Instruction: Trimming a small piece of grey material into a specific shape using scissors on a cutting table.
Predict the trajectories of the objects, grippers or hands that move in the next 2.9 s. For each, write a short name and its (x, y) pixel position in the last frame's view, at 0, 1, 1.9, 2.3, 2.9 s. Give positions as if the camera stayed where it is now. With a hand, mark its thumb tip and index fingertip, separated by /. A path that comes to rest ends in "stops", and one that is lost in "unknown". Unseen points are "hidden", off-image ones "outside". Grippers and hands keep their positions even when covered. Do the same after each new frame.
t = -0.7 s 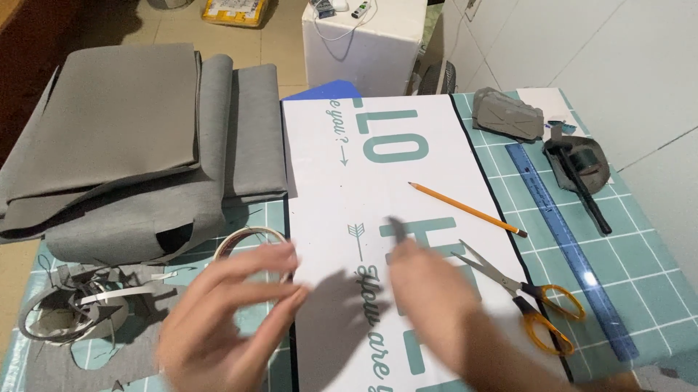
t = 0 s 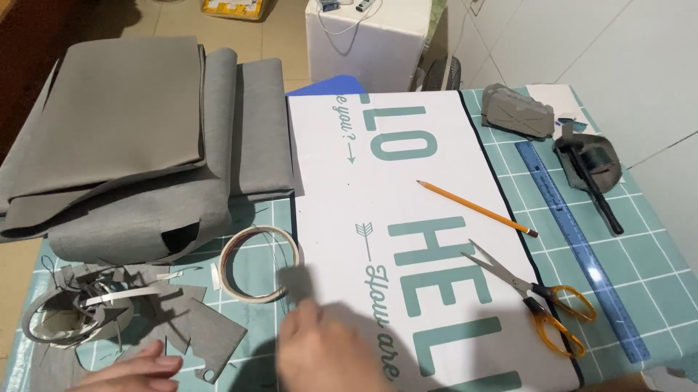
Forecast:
small grey scalloped material piece: (296, 284) (311, 249) (400, 237) stops
left hand: outside/(180, 385) (202, 390)/(207, 359) (375, 236)/(378, 239) (375, 250)/(374, 240) (377, 246)/(376, 240)
right hand: (318, 329)/(317, 318) (365, 284)/(338, 282) (416, 226)/(418, 232) (408, 239)/(410, 238) (407, 241)/(406, 228)

